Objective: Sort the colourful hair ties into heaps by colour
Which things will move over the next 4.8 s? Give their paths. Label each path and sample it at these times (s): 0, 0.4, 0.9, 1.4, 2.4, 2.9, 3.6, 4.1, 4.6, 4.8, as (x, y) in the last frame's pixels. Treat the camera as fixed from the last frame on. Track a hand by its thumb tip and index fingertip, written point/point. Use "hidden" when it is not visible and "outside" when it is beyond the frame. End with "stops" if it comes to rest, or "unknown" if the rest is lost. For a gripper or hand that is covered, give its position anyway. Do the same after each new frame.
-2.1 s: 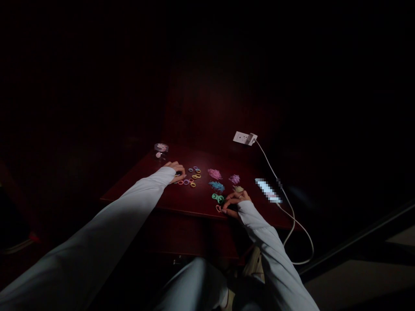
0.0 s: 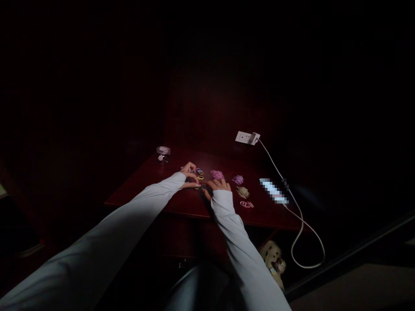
orange hair tie: (200, 182) (203, 187) (213, 188) (222, 208) stops
left hand: (199, 185)/(197, 184) (200, 187)/(196, 186) (196, 179)/(196, 178) (193, 178)/(194, 178) (193, 178)/(193, 177) (182, 175)/(181, 175) (186, 180)/(181, 182) (181, 185)/(180, 183) (187, 183)/(184, 184) (189, 184)/(186, 184)
right hand: (204, 188)/(202, 183) (202, 189)/(202, 187) (216, 186)/(217, 188) (222, 202)/(225, 202) (224, 208)/(220, 206) (221, 198)/(216, 194) (209, 197)/(205, 195) (203, 198)/(198, 196) (202, 194)/(199, 192) (197, 188)/(198, 188)

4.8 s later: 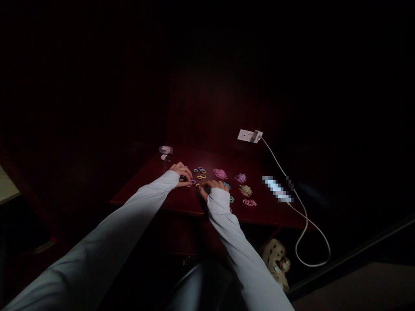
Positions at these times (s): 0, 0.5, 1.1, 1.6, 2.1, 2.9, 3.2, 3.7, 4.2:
orange hair tie: (193, 182) (194, 183) (222, 194) (233, 208) stops
left hand: (192, 182)/(189, 183) (194, 184)/(192, 184) (191, 177)/(189, 180) (190, 179)/(188, 181) (190, 178)/(188, 180) (174, 168)/(179, 166) (176, 174)/(183, 174) (179, 175)/(180, 175) (181, 171)/(180, 172)
right hand: (200, 186)/(201, 187) (195, 185)/(196, 185) (223, 190)/(224, 193) (235, 205)/(235, 206) (236, 203)/(233, 203) (200, 186)/(202, 178) (199, 184)/(199, 177) (193, 185)/(192, 182) (192, 184)/(192, 185)

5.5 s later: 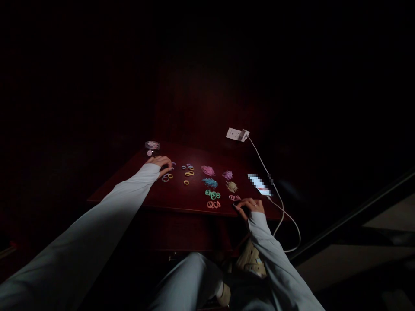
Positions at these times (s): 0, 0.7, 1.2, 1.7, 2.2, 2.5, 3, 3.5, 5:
purple hair tie: hidden (178, 169) (180, 173) (197, 181) hidden hidden hidden (237, 205) (237, 205)
left hand: (172, 167)/(170, 168) (176, 167)/(175, 169) (179, 172)/(177, 173) (176, 170)/(176, 171) (174, 168)/(174, 170) (174, 169)/(173, 171) (172, 167)/(172, 169) (170, 170)/(166, 171) (178, 174)/(175, 177)
right hand: (235, 205)/(236, 207) (207, 184)/(206, 181) (183, 173)/(182, 172) (201, 181)/(200, 181) (241, 202)/(239, 202) (238, 207)/(237, 210) (241, 200)/(241, 201) (196, 189)/(197, 193) (187, 181)/(187, 182)

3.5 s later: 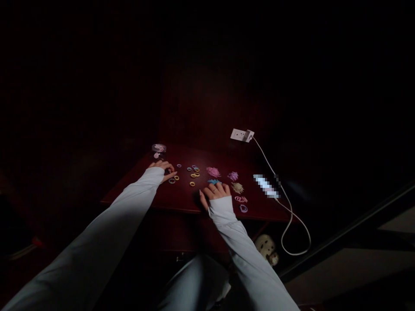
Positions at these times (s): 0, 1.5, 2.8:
lilac hair tie: hidden (187, 176) (239, 204)
left hand: (176, 172)/(172, 172) (184, 176)/(181, 179) (183, 176)/(179, 181)
right hand: (202, 191)/(202, 194) (193, 182)/(193, 184) (242, 207)/(238, 206)

